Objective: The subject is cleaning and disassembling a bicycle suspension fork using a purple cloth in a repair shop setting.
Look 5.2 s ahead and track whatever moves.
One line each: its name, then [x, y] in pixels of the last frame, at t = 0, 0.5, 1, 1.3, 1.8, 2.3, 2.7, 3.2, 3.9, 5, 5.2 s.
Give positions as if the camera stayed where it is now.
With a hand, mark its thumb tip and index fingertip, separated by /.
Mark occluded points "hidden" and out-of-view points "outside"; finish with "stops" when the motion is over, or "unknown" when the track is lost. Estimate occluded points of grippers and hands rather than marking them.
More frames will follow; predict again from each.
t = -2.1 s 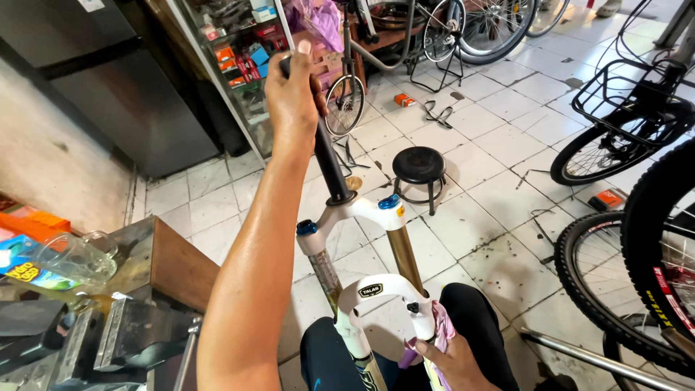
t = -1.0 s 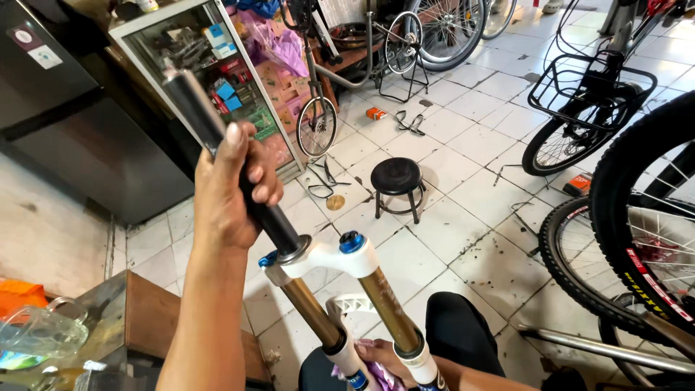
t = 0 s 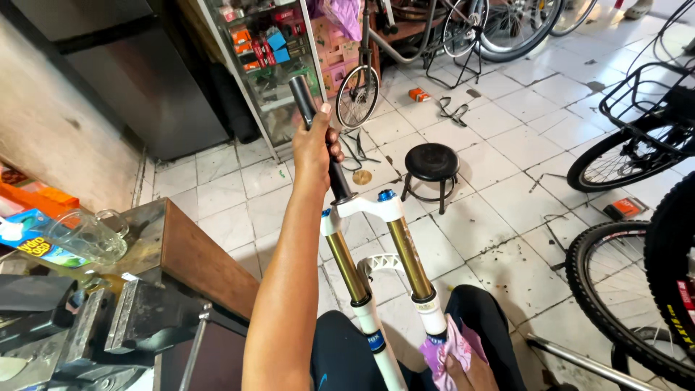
white and gold suspension fork: [355, 206] [356, 212] [371, 223] [369, 228] [363, 240] [352, 240] [351, 236] [343, 239] [369, 231] [382, 239] [375, 243]
purple cloth: [451, 350] [404, 259] [443, 274] [464, 255] [447, 257] [418, 256] [430, 328] [434, 340] [441, 287] [484, 354] [482, 353]
left hand: [327, 104]/[326, 119] [330, 103]/[327, 114] [337, 103]/[337, 121] [335, 104]/[335, 119] [309, 119]/[319, 126] [293, 127]/[308, 129] [291, 126]/[301, 133] [287, 131]/[298, 136] [326, 114]/[334, 125] [360, 304]/[354, 291] [374, 340]/[361, 317]
right hand: [442, 358]/[448, 318] [418, 238]/[399, 245] [452, 241]/[436, 235] [445, 212]/[436, 196] [392, 242]/[386, 228] [404, 237]/[403, 206] [422, 300]/[414, 263] [438, 334]/[421, 310] [448, 287]/[443, 255] [454, 365]/[449, 329] [453, 366]/[450, 326]

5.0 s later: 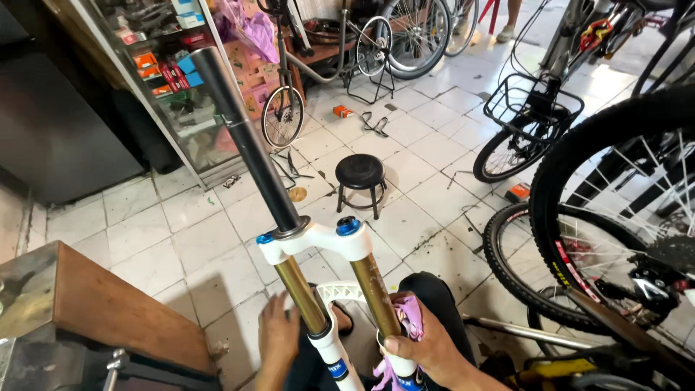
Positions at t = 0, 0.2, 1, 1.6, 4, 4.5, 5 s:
white and gold suspension fork: [305, 236] [299, 240] [316, 217] [262, 176] [392, 273] [388, 271] [393, 278]
purple cloth: [409, 320] [407, 320] [410, 324] [381, 299] [314, 321] [294, 351] [302, 340]
left hand: [302, 310]/[295, 300] [323, 344]/[308, 325] [335, 362]/[349, 357] [334, 341]/[331, 348] [292, 299]/[271, 290] [296, 351]/[290, 345] [239, 297]/[258, 284]
right hand: [384, 336]/[379, 307] [383, 337]/[380, 304] [387, 328]/[386, 307] [364, 300]/[353, 281] [313, 311]/[304, 304] [328, 276]/[323, 275] [320, 298]/[311, 290]

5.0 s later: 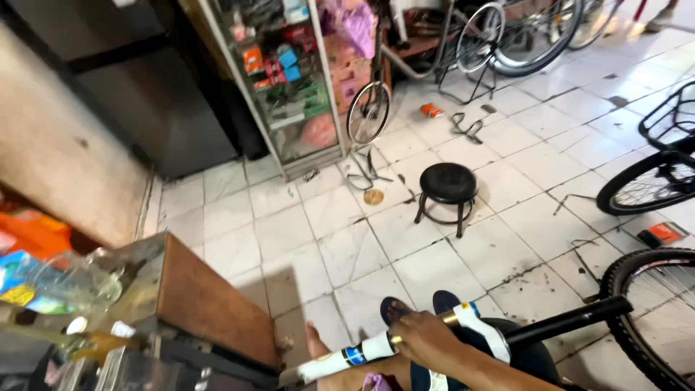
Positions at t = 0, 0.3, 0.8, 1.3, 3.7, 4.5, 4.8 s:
purple cloth: [376, 382] [390, 373] [380, 376] [403, 339] [398, 331] [402, 301] [469, 287]
left hand: [317, 318]/[336, 305] [314, 318]/[331, 310] [305, 308]/[323, 314] [339, 347]/[344, 333] [308, 319]/[315, 314] [401, 306]/[394, 288] [403, 343]/[384, 311]
right hand: [400, 339]/[391, 326] [405, 339]/[402, 327] [409, 342]/[402, 320] [418, 353]/[408, 324] [453, 321]/[448, 307] [443, 347]/[437, 314] [482, 325]/[486, 309]

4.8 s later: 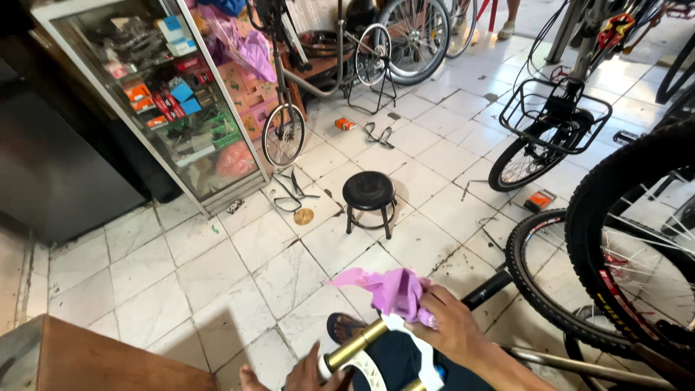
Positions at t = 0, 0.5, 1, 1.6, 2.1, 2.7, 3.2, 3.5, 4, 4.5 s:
white and gold suspension fork: [418, 337] [405, 299] [275, 194] [290, 249] [328, 257] [338, 237] [311, 258] [319, 251] [328, 251] [326, 250]
purple cloth: [393, 291] [431, 306] [391, 359] outside outside [403, 381] [371, 374] [374, 365] stops
left hand: [346, 361]/[324, 334] [347, 368]/[310, 368] [299, 347]/[276, 344] outside outside [360, 383]/[341, 379] [298, 350]/[295, 331] [296, 309]/[285, 292] [302, 320]/[295, 297] [299, 326]/[307, 311]
right hand: [409, 324]/[411, 307] [447, 329]/[446, 308] outside/[375, 355] outside outside/[419, 390] outside/[410, 366] outside/[387, 373] [388, 384]/[386, 362] [395, 384]/[396, 368] [393, 384]/[395, 367]

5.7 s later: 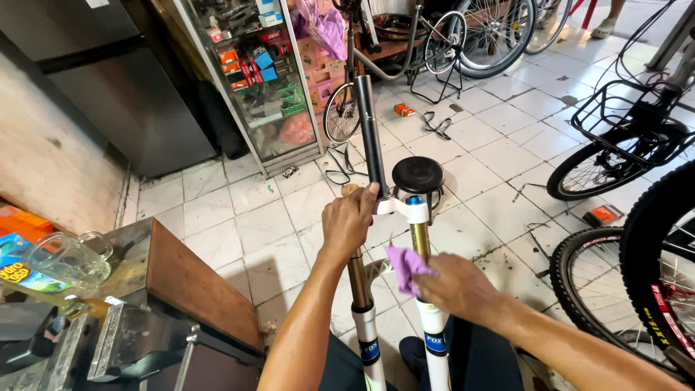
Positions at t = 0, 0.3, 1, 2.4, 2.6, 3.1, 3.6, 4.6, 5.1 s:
white and gold suspension fork: [387, 206] [387, 208] [375, 213] [371, 209] [381, 208] [381, 207] [366, 210] [382, 210] [390, 215]
purple cloth: [407, 266] [401, 242] [442, 249] [412, 254] [413, 231] [427, 239] [421, 277] [422, 258] [402, 203]
left hand: [376, 185]/[371, 215] [376, 186]/[369, 214] [358, 191]/[358, 220] [355, 191]/[352, 219] [364, 189]/[361, 217] [364, 187]/[361, 215] [347, 190]/[348, 220] [362, 190]/[360, 219] [378, 196]/[372, 217]
right hand: [420, 270]/[419, 265] [418, 260]/[413, 253] [442, 241]/[442, 235] [407, 261]/[403, 255] [409, 241]/[406, 236] [412, 238]/[420, 234] [416, 253]/[408, 256] [418, 271]/[423, 259] [416, 215]/[417, 209]

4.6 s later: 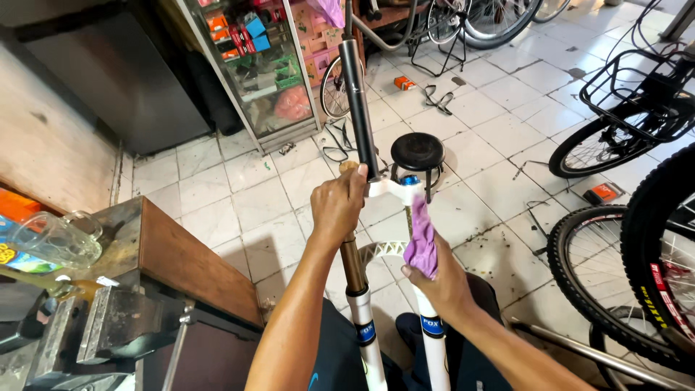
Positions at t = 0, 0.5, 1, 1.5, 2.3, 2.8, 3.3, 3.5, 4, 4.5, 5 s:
white and gold suspension fork: [380, 188] [388, 194] [393, 202] [387, 193] [387, 197] [383, 196] [391, 194] [391, 194] [385, 192] [394, 195] [388, 195]
purple cloth: [420, 239] [402, 181] [381, 192] [402, 175] [398, 187] [390, 187] [463, 157] [405, 187] [403, 192] [425, 204] [408, 191]
left hand: [360, 167]/[357, 198] [376, 173]/[370, 196] [376, 183]/[370, 201] [374, 173]/[368, 197] stops
right hand: [416, 252]/[422, 239] [416, 194]/[417, 188] [408, 197]/[407, 199] [414, 184]/[414, 183] [401, 201]/[414, 190] [403, 203]/[407, 190] [452, 164]/[453, 150] [423, 191]/[416, 183] [405, 192]/[414, 187] [417, 183]/[409, 185] [399, 197]/[409, 188]

